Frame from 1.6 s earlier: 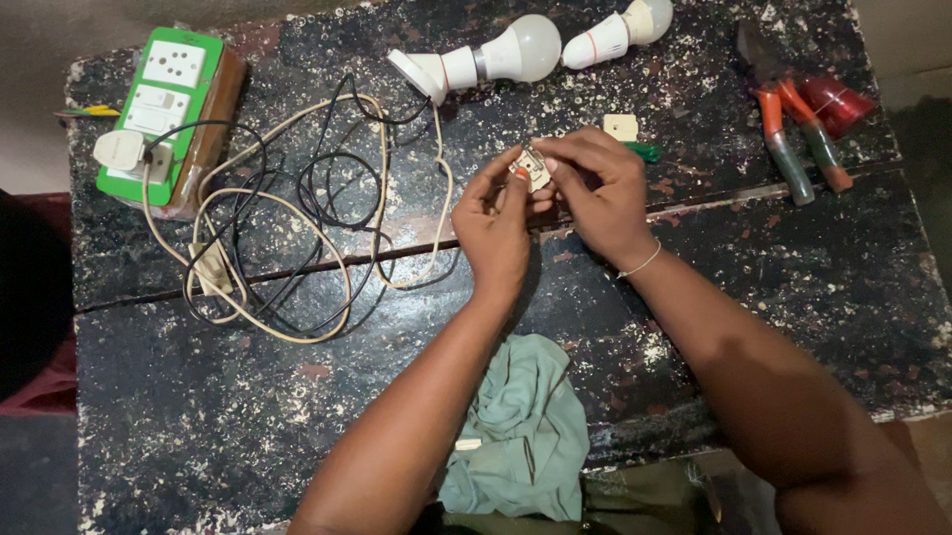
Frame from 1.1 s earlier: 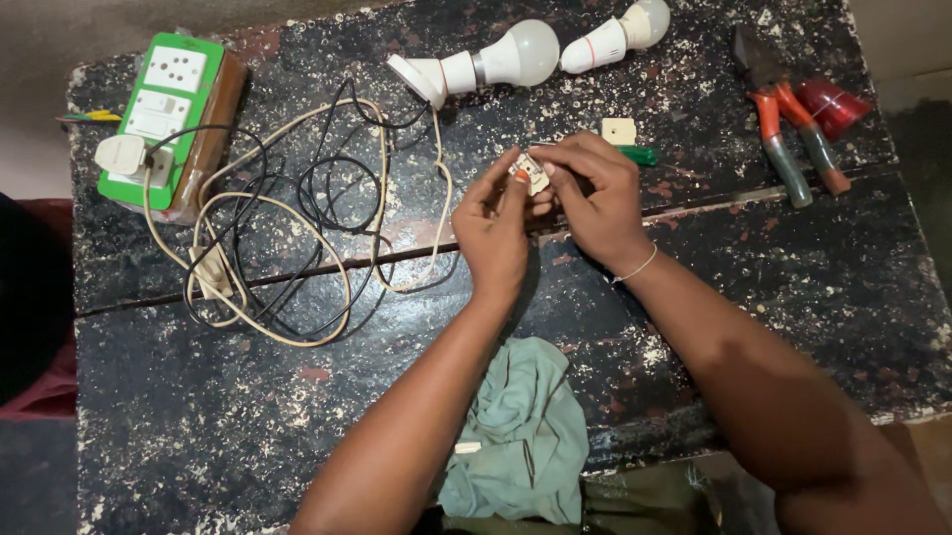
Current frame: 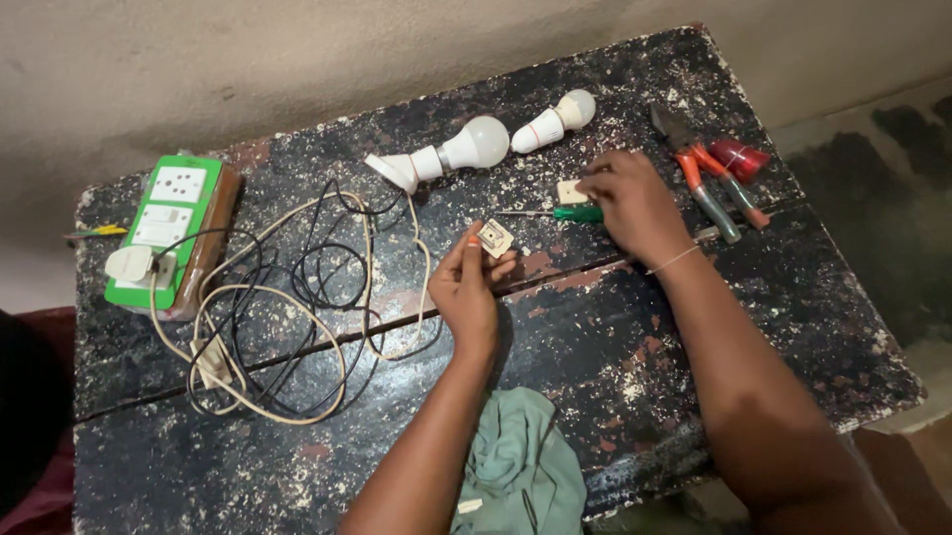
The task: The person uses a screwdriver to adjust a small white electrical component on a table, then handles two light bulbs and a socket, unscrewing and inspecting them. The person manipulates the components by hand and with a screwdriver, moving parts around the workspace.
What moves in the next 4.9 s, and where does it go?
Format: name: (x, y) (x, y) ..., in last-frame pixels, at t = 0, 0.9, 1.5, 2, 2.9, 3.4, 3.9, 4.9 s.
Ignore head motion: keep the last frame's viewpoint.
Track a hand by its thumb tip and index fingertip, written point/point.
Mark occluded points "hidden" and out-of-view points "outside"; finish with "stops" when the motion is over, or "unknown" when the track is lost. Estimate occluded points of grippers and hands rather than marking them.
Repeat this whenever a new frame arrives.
small cream socket body with metal contacts: (495, 238) (495, 238) (490, 238) (489, 239) (428, 228) (431, 229) (479, 230) (493, 228)
small cream square socket cover: (573, 192) (553, 189) (495, 231) (493, 234) (429, 225) (433, 226) (482, 229) (495, 228)
left hand: (472, 241)/(480, 224) (465, 241)/(486, 227) (464, 242)/(483, 224) (465, 242)/(483, 223) (417, 233)/(408, 212) (423, 235)/(412, 215) (472, 231)/(467, 209) (489, 239)/(486, 210)
right hand: (594, 190)/(582, 186) (583, 184)/(555, 191) (501, 249)/(504, 223) (499, 252)/(501, 227) (522, 230)/(520, 213) (481, 254)/(480, 246) (497, 238)/(496, 228) (505, 239)/(505, 226)

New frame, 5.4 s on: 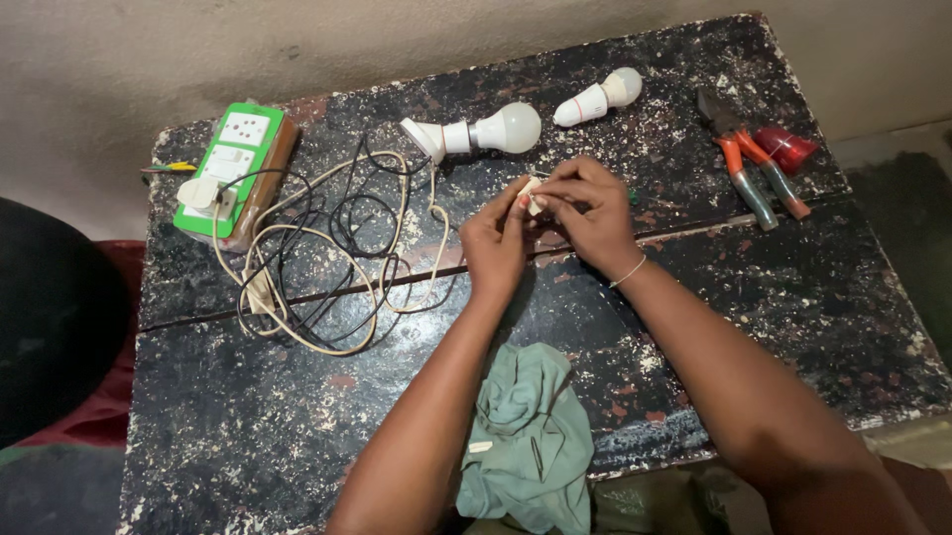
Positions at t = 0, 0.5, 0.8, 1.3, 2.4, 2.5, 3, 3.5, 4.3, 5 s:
small cream socket body with metal contacts: (530, 195) (538, 194) (533, 196) (537, 202) (582, 229) (583, 230) (573, 227) (576, 227) (572, 221) (564, 216)
small cream square socket cover: (533, 195) (541, 194) (536, 196) (539, 203) (583, 227) (584, 228) (573, 226) (576, 226) (572, 220) (564, 214)
left hand: (526, 200)/(524, 178) (533, 203)/(531, 175) (535, 206)/(527, 178) (537, 215)/(530, 191) (570, 258)/(571, 237) (569, 259)/(574, 240) (570, 246)/(575, 235) (580, 244)/(580, 240) (570, 241)/(576, 231) (561, 236)/(567, 226)
right hand: (544, 199)/(538, 187) (546, 197)/(542, 175) (542, 199)/(538, 179) (574, 175)/(552, 171) (510, 225)/(511, 219) (532, 208)/(534, 204) (583, 220)/(577, 213) (589, 229)/(581, 224) (600, 225)/(582, 217) (585, 216)/(578, 207)

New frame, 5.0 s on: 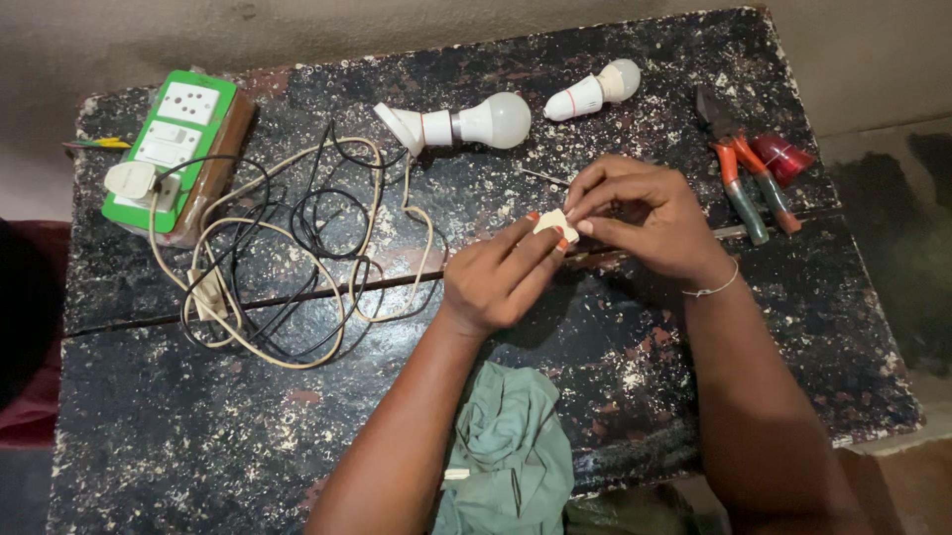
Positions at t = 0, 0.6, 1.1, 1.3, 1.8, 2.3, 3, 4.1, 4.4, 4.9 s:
small cream socket body with metal contacts: (555, 227) (498, 184) (521, 187) (514, 184) (515, 184) (504, 183) (501, 183) (503, 183) (506, 184) (481, 170)
small cream square socket cover: (555, 226) (501, 184) (522, 185) (515, 182) (517, 182) (505, 181) (502, 182) (506, 183) (508, 182) (481, 169)
green-handled screwdriver: (556, 181) (585, 187) (580, 192) (601, 142) (535, 186) (613, 202) (568, 237) (553, 233) (552, 235) (610, 204)
left hand: (551, 250)/(558, 241) (501, 198)/(468, 180) (513, 193)/(485, 183) (507, 192)/(479, 178) (506, 195)/(475, 175) (491, 192)/(460, 176) (490, 193)/(461, 183) (493, 195)/(472, 191) (495, 197)/(474, 194) (470, 187)/(460, 181)
right hand: (577, 228)/(571, 218) (592, 199)/(584, 183) (594, 204)/(598, 188) (608, 146)/(605, 147) (545, 189)/(544, 176) (595, 183)/(611, 175) (561, 222)/(587, 210) (553, 221)/(586, 207) (552, 219)/(586, 207) (634, 187)/(683, 174)

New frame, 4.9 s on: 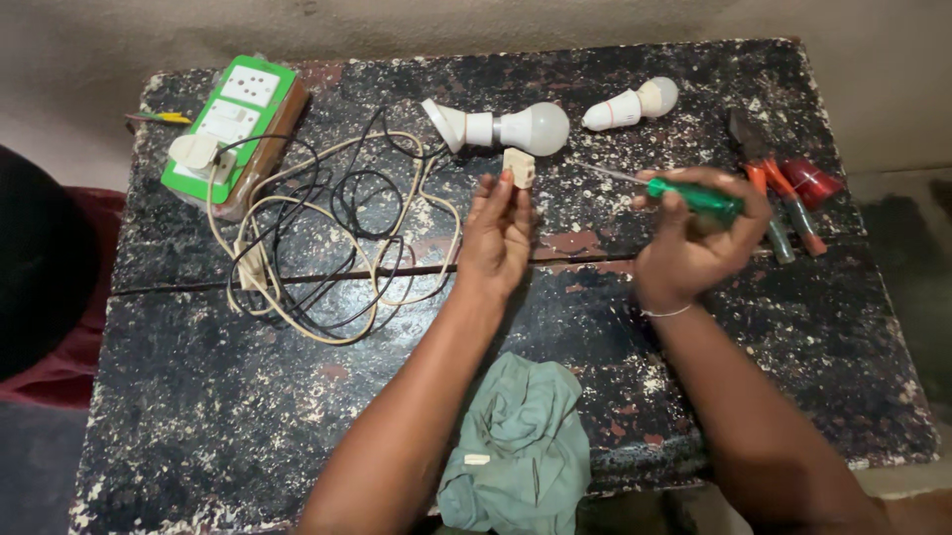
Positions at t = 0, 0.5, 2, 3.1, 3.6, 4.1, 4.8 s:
small cream socket body with metal contacts: (519, 168) (564, 191) (555, 184) (549, 183) stops
small cream square socket cover: (519, 166) (567, 192) (556, 184) stops
green-handled screwdriver: (662, 187) (641, 182) (618, 172) (640, 189) (607, 203) (607, 206) (609, 194)
left hand: (508, 182)/(497, 177) (558, 206)/(536, 201) (545, 196)/(528, 182) (540, 196)/(516, 188) stops
right hand: (671, 188)/(720, 179) (652, 179)/(694, 168) (618, 165)/(647, 153) (640, 189)/(672, 182) (605, 208)/(644, 189) (603, 212)/(638, 195) (629, 198)/(644, 179)

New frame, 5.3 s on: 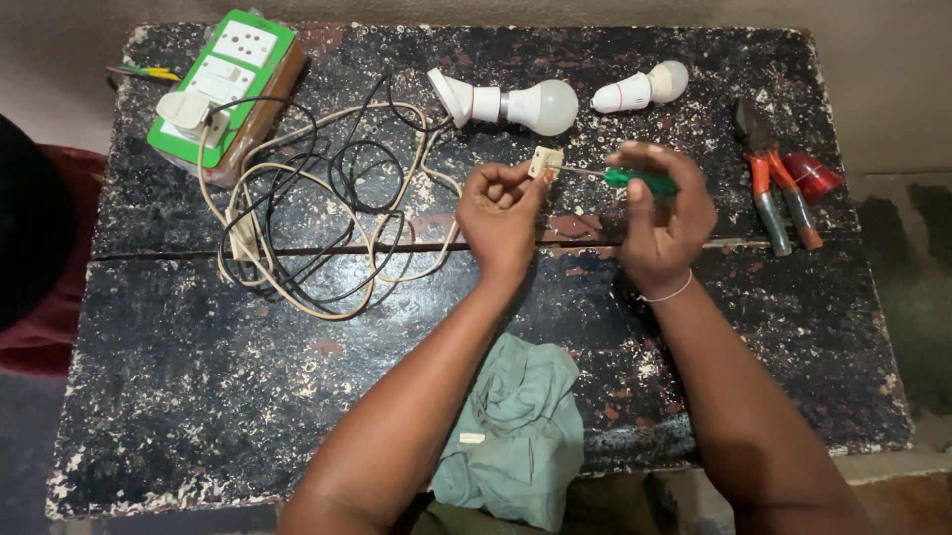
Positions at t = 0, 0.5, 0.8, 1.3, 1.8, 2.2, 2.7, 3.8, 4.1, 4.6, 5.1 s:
small cream socket body with metal contacts: (546, 163) (542, 163) (545, 163) (547, 165) (581, 178) (590, 183) stops
small cream square socket cover: (547, 163) (545, 162) (546, 163) (548, 165) (583, 176) stops
green-handled screwdriver: (619, 177) (616, 174) (615, 176) (651, 180) (627, 198) (624, 234) (627, 233) (621, 240) (621, 234) stops
left hand: (540, 178)/(518, 173) (539, 175)/(515, 173) (539, 176)/(517, 173) (542, 174)/(518, 172) (563, 202)/(564, 202) (575, 206)/(569, 208) (572, 205)/(571, 203) (568, 194)/(564, 180) (571, 193)/(563, 190) (582, 211)/(566, 205) (575, 210)/(567, 210)
right hand: (635, 182)/(648, 154) (629, 171)/(638, 158) (619, 177)/(636, 156) (665, 180)/(693, 174) (594, 195)/(605, 162) (601, 194)/(601, 184) (600, 195)/(599, 186) (587, 208)/(591, 193) (592, 197)/(598, 179) (591, 195)/(593, 185) (572, 220)/(590, 190)

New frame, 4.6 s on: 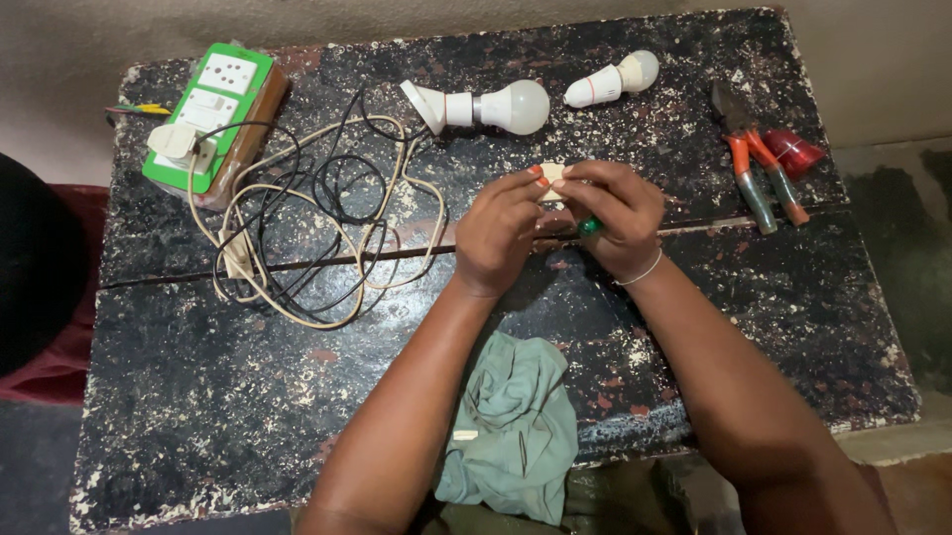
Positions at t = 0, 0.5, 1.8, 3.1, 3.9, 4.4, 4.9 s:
small cream socket body with metal contacts: (552, 181) (553, 182) (551, 181) (531, 168) (523, 160) (531, 161) (547, 175)
small cream square socket cover: (552, 180) (553, 180) (551, 178) (532, 169) (525, 158) (532, 160) (548, 175)
green-handled screwdriver: (589, 226) (585, 228) (591, 233) (629, 171) (590, 213) (606, 187) (600, 183)
left hand: (553, 208)/(534, 203) (546, 207)/(536, 208) (540, 197)/(544, 186) (527, 177)/(521, 153) (518, 171)/(523, 164) (529, 169)/(531, 163) (545, 186)/(545, 171)
right hand: (561, 192)/(558, 182) (544, 217)/(557, 187) (551, 210)/(563, 188) (586, 152)/(593, 136) (588, 218)/(567, 210) (577, 173)/(567, 162) (564, 176)/(559, 166)

